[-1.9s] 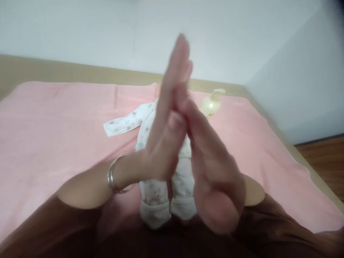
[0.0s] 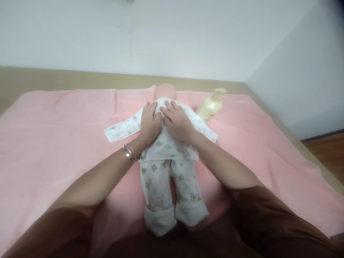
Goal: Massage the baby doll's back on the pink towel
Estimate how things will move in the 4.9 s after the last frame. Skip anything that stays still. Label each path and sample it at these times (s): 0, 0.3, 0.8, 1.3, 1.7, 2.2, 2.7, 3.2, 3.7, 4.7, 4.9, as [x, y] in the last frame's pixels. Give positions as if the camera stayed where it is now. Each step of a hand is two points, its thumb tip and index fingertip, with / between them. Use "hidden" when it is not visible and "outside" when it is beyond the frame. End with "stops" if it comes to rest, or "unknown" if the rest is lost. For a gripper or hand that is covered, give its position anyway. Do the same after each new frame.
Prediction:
left hand: [158, 115]/[159, 103] [158, 115]/[159, 103] [158, 115]/[159, 104] [159, 113]/[162, 104] [161, 115]/[162, 105] [168, 119]/[169, 109] [158, 109]/[158, 104] [161, 112]/[161, 103] [165, 116]/[164, 106] [160, 112]/[160, 104] [160, 112]/[160, 104]
right hand: [165, 118]/[160, 108] [165, 118]/[166, 106] [168, 112]/[169, 100] [165, 117]/[163, 105] [167, 115]/[168, 104] [172, 108]/[171, 101] [163, 119]/[161, 109] [169, 112]/[168, 104] [169, 110]/[170, 100] [166, 113]/[168, 103] [166, 113]/[167, 103]

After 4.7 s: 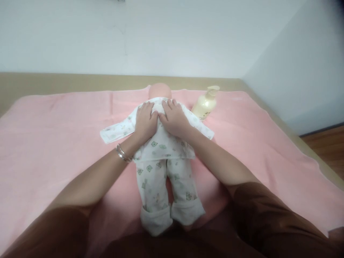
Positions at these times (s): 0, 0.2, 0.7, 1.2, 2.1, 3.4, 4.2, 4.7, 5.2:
left hand: [155, 112]/[155, 104] [154, 112]/[155, 104] [158, 115]/[155, 106] [155, 113]/[154, 104] [154, 112]/[156, 105] [156, 113]/[156, 106] [155, 114]/[160, 108] [160, 117]/[163, 110] [154, 110]/[155, 104]
right hand: [161, 113]/[163, 102] [161, 113]/[162, 102] [165, 110]/[162, 103] [159, 119]/[159, 108] [161, 117]/[160, 108] [163, 112]/[164, 102] [164, 120]/[163, 116] [164, 110]/[167, 106] [160, 119]/[158, 110]

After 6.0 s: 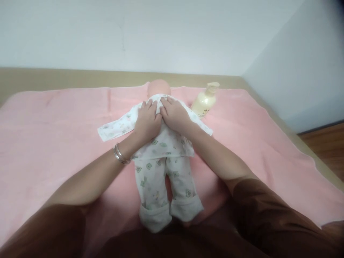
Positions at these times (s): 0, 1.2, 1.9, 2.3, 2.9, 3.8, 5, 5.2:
left hand: [157, 112]/[156, 102] [156, 114]/[159, 109] [156, 114]/[161, 116] [152, 107]/[155, 103] [152, 108]/[155, 102] [152, 109]/[155, 103] [155, 107]/[156, 101] [160, 100]/[161, 93]
right hand: [163, 106]/[161, 100] [162, 109]/[164, 99] [162, 108]/[161, 98] [156, 119]/[152, 109] [158, 112]/[156, 102] [161, 111]/[155, 101] [197, 74]/[196, 82] [198, 69]/[197, 86]

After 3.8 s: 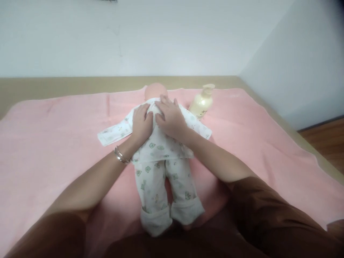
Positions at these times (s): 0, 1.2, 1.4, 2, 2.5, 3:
left hand: [150, 112]/[153, 106] [153, 110]/[154, 104] [157, 103]/[158, 97] [174, 82]/[199, 83] [169, 81]/[191, 81] [131, 78]/[160, 76]
right hand: [158, 114]/[152, 104] [192, 77]/[192, 84] [193, 72]/[193, 88] [194, 67]/[194, 82] [199, 77]/[196, 79] [202, 78]/[197, 80]

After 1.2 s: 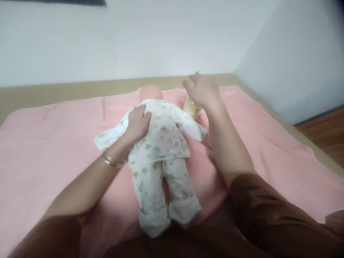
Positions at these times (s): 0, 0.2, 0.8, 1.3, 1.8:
left hand: [148, 112]/[148, 106] [150, 106]/[151, 99] [166, 84]/[190, 84] [160, 84]/[182, 82] [121, 83]/[151, 79]
right hand: [183, 78]/[185, 85] [184, 73]/[186, 89] [184, 69]/[187, 82] [191, 78]/[188, 79] [193, 78]/[189, 80]

